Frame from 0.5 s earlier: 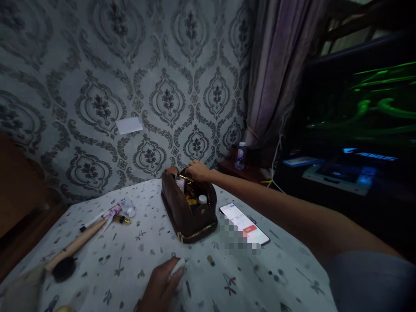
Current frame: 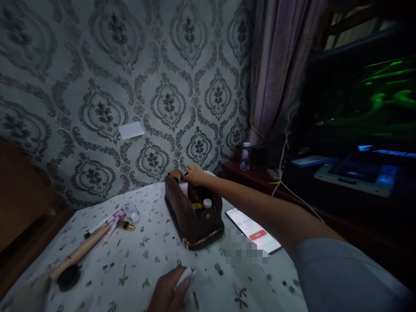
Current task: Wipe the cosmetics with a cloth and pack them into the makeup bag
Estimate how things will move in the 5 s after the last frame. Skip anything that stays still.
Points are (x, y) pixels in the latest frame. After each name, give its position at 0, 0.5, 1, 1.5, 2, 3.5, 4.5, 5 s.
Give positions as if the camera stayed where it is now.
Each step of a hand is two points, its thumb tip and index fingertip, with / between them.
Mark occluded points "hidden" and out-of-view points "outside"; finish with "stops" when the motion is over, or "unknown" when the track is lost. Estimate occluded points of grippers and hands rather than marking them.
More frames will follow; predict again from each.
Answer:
white wiping cloth: (184, 275) (184, 276) (176, 270) hidden hidden (144, 294) (140, 297) (160, 259)
gold tube with black band: (126, 225) (126, 225) (126, 225) (126, 225) hidden (165, 278) (155, 282) (159, 277)
right hand: (189, 181)/(186, 180) (189, 178)/(185, 177) (182, 181)/(182, 185) (143, 281)/(158, 295) (141, 288)/(153, 306) (144, 302)/(150, 294) (143, 298)/(148, 293) (156, 268)/(158, 264)

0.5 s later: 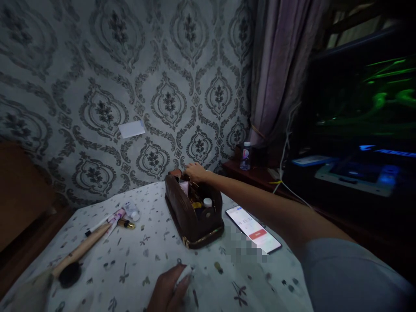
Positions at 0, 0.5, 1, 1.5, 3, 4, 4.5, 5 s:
white wiping cloth: (184, 274) (176, 268) hidden hidden (145, 291) (140, 295) (160, 257) (149, 280)
gold tube with black band: (126, 224) (126, 224) (126, 224) hidden (165, 276) (155, 280) (159, 275) (164, 271)
left hand: (184, 280)/(184, 268) (182, 268)/(182, 286) (126, 240)/(130, 255) (134, 229)/(132, 220) (154, 259)/(145, 279) (137, 244)/(149, 255) (169, 299)/(165, 248) (146, 273)/(152, 266)
right hand: (189, 177)/(185, 176) (182, 180)/(182, 184) (144, 279)/(158, 293) (142, 285)/(153, 304) (145, 300)/(150, 292) (143, 295)/(148, 290) (157, 266)/(158, 262) (159, 264)/(160, 256)

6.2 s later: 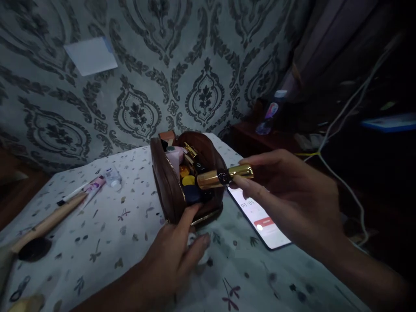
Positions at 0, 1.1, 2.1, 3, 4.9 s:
gold tube with black band: (225, 177) (202, 177) hidden hidden hidden
right hand: (234, 178)/(238, 168) (202, 180)/(201, 180) (196, 196)/(198, 201) (190, 193)/(187, 195) unknown

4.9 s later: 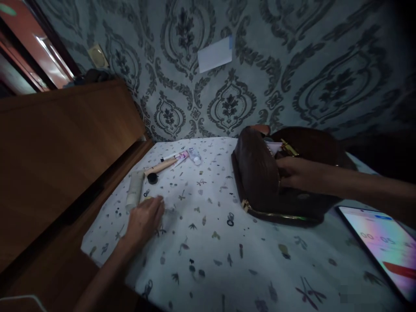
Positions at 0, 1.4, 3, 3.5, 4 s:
round black jar: (152, 178) hidden (225, 218) (225, 216) (221, 218)

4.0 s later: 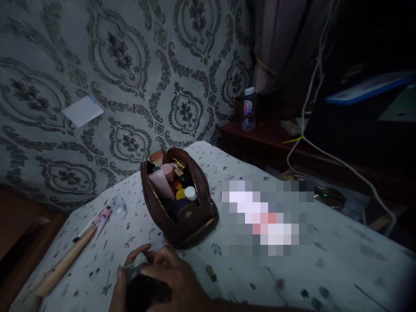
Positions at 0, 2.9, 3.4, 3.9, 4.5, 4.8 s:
white wiping cloth: (135, 264) hidden hidden (156, 281) (148, 307) outside
right hand: outside/(134, 282) (178, 190)/(167, 175) (179, 189)/(166, 175) (169, 190)/(176, 199) outside outside

